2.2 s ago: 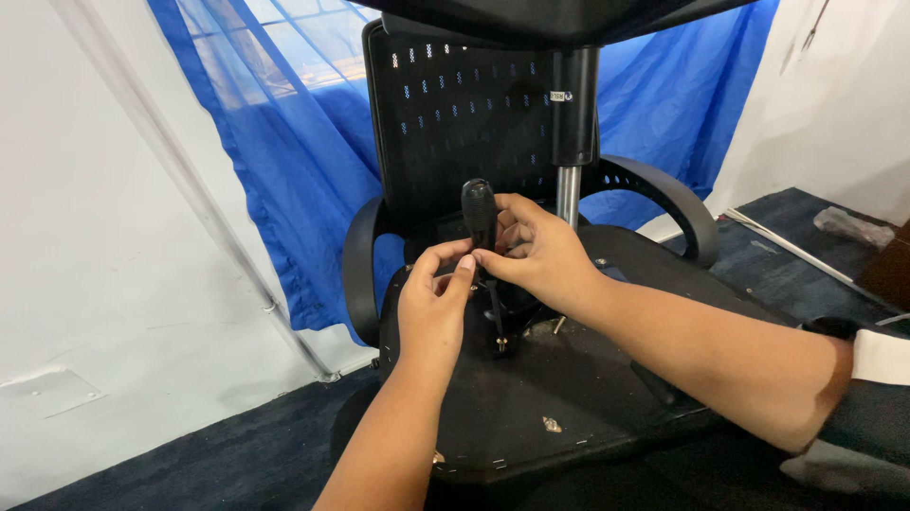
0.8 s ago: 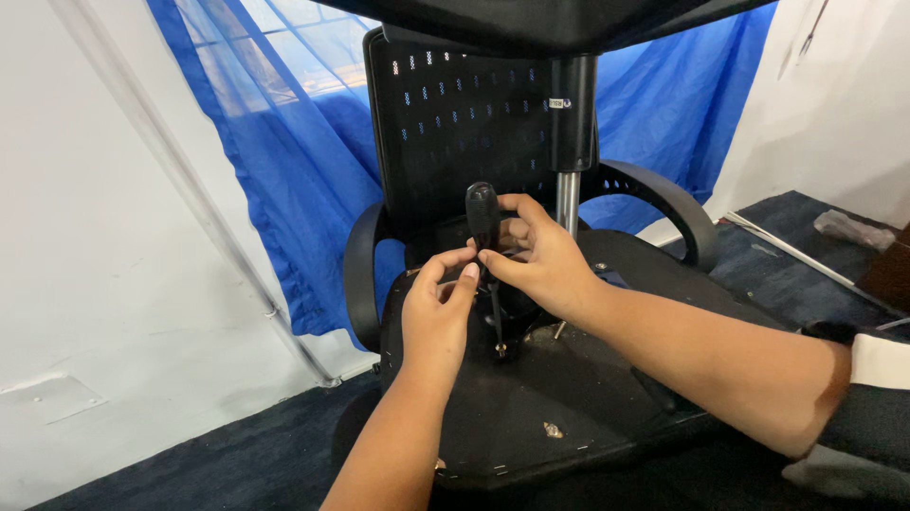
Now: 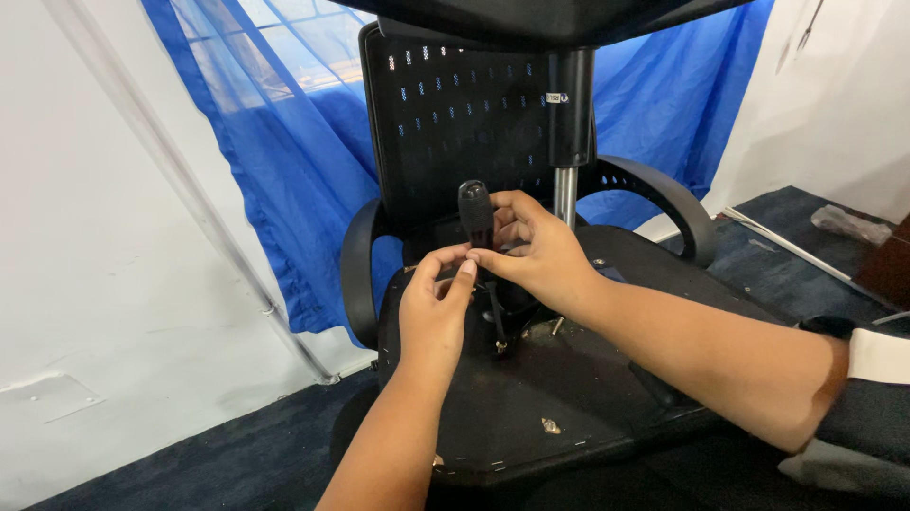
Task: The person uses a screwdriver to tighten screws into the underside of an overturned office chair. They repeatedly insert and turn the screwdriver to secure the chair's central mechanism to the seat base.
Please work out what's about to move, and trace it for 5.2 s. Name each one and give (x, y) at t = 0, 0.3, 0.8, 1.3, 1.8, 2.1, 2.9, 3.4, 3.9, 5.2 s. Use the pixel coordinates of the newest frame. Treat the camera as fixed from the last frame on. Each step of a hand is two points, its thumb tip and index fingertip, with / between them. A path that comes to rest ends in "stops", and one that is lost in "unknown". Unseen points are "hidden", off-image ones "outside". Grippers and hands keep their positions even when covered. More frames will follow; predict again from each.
black-handled screwdriver: (482, 247) (482, 247) (485, 245) (481, 250) (483, 254) (488, 251) (504, 241) stops
left hand: (473, 264)/(472, 249) (473, 264)/(471, 250) (474, 265)/(474, 248) (473, 266)/(472, 252) (487, 305)/(482, 274) (519, 351)/(512, 327) (508, 352)/(504, 342) (512, 344)/(492, 345) (537, 363)/(522, 353) (516, 357)/(515, 343)
right hand: (476, 257)/(480, 209) (475, 255)/(484, 205) (485, 246)/(483, 204) (486, 258)/(484, 209) (481, 260)/(479, 212) (486, 251)/(482, 206) (502, 235)/(504, 196) stops

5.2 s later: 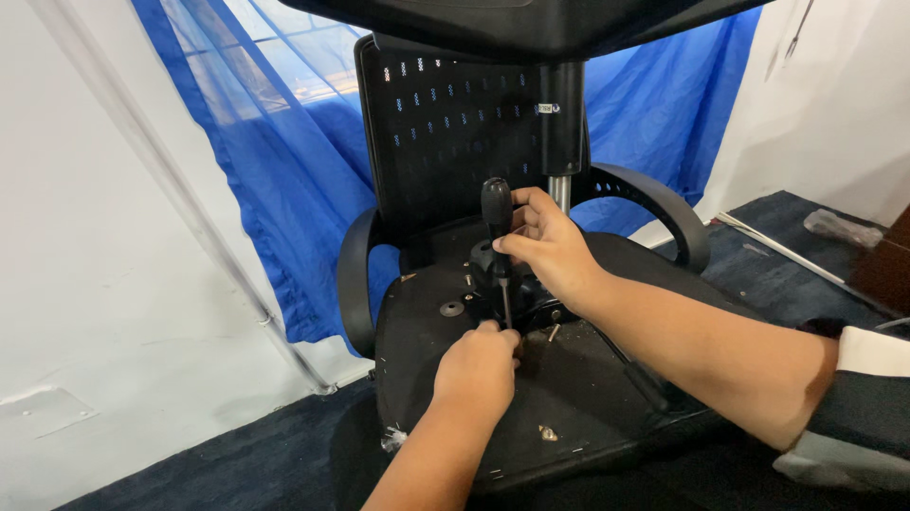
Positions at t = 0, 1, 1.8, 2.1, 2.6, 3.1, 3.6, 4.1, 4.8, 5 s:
black-handled screwdriver: (500, 250) (498, 251) (500, 245) (506, 241) (505, 244) (505, 242) (504, 246) (500, 260) (511, 275) (505, 297)
left hand: (513, 363)/(512, 349) (521, 353)/(512, 336) (516, 353)/(509, 333) (542, 365)/(507, 326) (548, 392)/(494, 337) (557, 411)/(495, 347) (648, 456)/(615, 377) (558, 437)/(542, 404) (556, 432)/(501, 414) (556, 432)/(531, 432)
right hand: (498, 242)/(497, 205) (496, 245)/(497, 210) (496, 239)/(500, 204) (504, 229)/(512, 195) (503, 232)/(509, 197) (504, 230)/(510, 194) (502, 234)/(506, 201) (496, 248)/(492, 205) (511, 257)/(490, 218) (498, 281)/(464, 241)

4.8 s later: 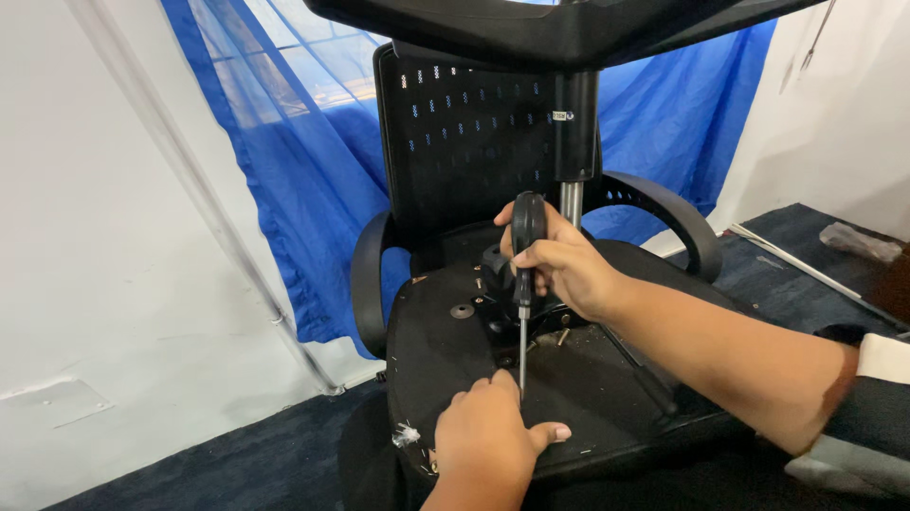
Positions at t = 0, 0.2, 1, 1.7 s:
black-handled screwdriver: (525, 278) (518, 300) (511, 309) (523, 308)
left hand: (566, 436)/(511, 416) (566, 436)/(541, 435) (565, 435)/(548, 426) (571, 434)/(548, 424)
right hand: (525, 260)/(505, 222) (511, 284)/(479, 244) (487, 279)/(470, 241) (492, 262)/(480, 238)

